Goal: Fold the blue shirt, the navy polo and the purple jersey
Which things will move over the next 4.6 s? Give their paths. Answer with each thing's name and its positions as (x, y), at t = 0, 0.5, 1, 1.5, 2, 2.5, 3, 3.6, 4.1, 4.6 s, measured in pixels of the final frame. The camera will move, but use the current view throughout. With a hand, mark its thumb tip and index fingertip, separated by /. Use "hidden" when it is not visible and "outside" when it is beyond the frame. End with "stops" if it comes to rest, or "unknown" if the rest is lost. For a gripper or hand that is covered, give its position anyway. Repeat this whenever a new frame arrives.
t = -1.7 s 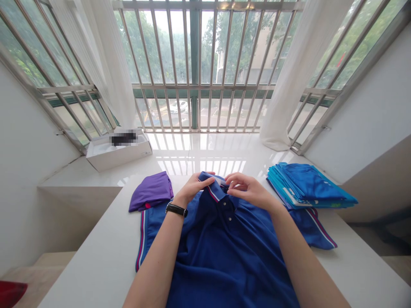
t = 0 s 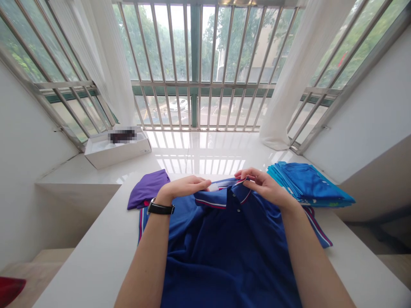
right hand: (243, 181)/(241, 181) (238, 194)/(237, 191) (238, 191)/(229, 174) (234, 181)/(235, 184) (231, 185)/(233, 181) (247, 193)/(237, 186) (252, 188)/(251, 189) (247, 200)/(240, 194) (241, 203)/(236, 201) (238, 209)/(231, 202)

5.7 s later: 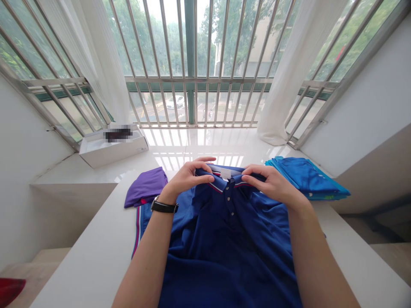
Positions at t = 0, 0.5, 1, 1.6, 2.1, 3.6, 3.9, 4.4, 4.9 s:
left hand: (215, 179)/(212, 176) (212, 170)/(208, 170) (218, 188)/(218, 181) (223, 187)/(219, 191) (224, 190)/(220, 189) (226, 186)/(220, 185) (226, 187)/(224, 186) (225, 183)/(222, 185) (224, 179)/(223, 179)
right hand: (242, 177)/(241, 181) (242, 176)/(242, 178) (241, 177)/(236, 175) (239, 183)/(234, 180) (235, 185)/(233, 186) (232, 186)/(228, 188) (226, 188)/(226, 191) (233, 184)/(231, 189) (237, 182)/(235, 186)

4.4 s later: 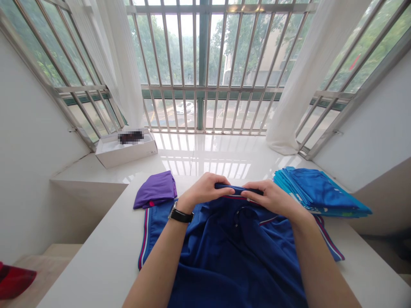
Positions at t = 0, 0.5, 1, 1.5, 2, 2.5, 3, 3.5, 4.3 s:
left hand: (234, 191)/(230, 193) (233, 188)/(232, 187) (231, 186)/(226, 190) (235, 191)/(232, 191) (233, 189)/(227, 192) (234, 185)/(228, 189) (233, 191)/(227, 192) (233, 198)/(227, 196) (218, 183)/(214, 187)
right hand: (242, 193)/(240, 198) (246, 192)/(244, 195) (247, 191)/(245, 194) (242, 192)/(238, 193) (241, 189)/(236, 189) (242, 190)/(239, 194) (240, 192)/(237, 195) (237, 194)/(235, 198) (248, 197)/(247, 195)

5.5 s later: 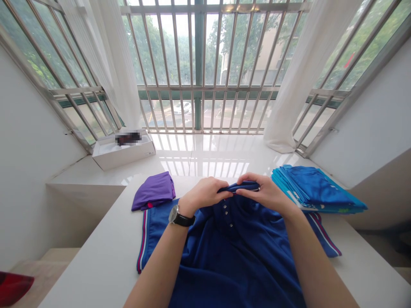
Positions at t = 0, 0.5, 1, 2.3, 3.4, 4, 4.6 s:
navy polo shirt: (234, 254) (234, 254) (235, 251) outside (235, 285) (234, 288) (235, 289)
left hand: (232, 195)/(225, 198) (231, 193)/(223, 195) (212, 182)/(214, 172) outside/(203, 263) (224, 191)/(221, 198) (229, 198)/(224, 193) (211, 186)/(213, 184)
right hand: (238, 190)/(236, 185) (246, 181)/(240, 178) (249, 178)/(250, 178) outside/(296, 275) (224, 213)/(223, 213) (222, 212)/(222, 208) (248, 202)/(249, 199)

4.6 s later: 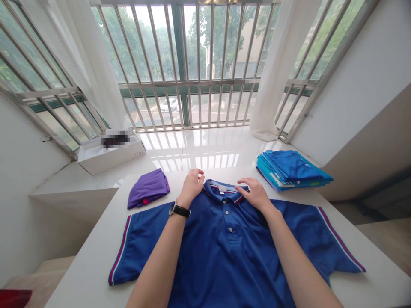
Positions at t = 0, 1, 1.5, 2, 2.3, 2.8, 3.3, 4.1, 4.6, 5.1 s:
left hand: (203, 176)/(204, 175) (238, 209)/(238, 202) (248, 213)/(241, 203) (245, 203)/(240, 184) (230, 193)/(228, 193) (219, 194)/(225, 189) (235, 209)/(227, 197) (236, 207)/(234, 199) (233, 199)/(229, 200) (229, 193)/(230, 191)
right hand: (237, 187)/(238, 185) (241, 180)/(242, 189) (237, 187)/(247, 201) (237, 198)/(237, 196) (236, 194)/(241, 197) (231, 195)/(234, 201) (233, 204)/(236, 206) (232, 206)/(233, 207) (234, 198)/(235, 202) (236, 195)/(234, 202)

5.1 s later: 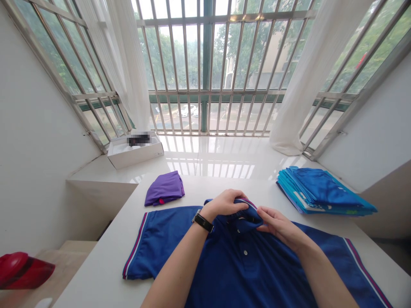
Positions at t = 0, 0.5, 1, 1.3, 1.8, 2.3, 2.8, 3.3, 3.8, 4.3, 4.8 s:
left hand: (248, 206)/(249, 205) (243, 203)/(247, 202) (254, 217)/(246, 212) (257, 211)/(245, 210) (253, 205)/(246, 204) (253, 203)/(245, 201) (253, 202)/(248, 203) (253, 199)/(246, 205) (257, 202)/(248, 202) (244, 199)/(240, 209) (239, 204)/(236, 209)
right hand: (256, 210)/(253, 217) (255, 219)/(256, 221) (250, 225)/(251, 223) (249, 219)/(252, 220) (252, 212)/(252, 218) (256, 204)/(256, 212) (247, 215)/(252, 213) (244, 216)/(254, 218) (249, 212)/(245, 209) (256, 209)/(245, 203) (258, 207)/(249, 205)

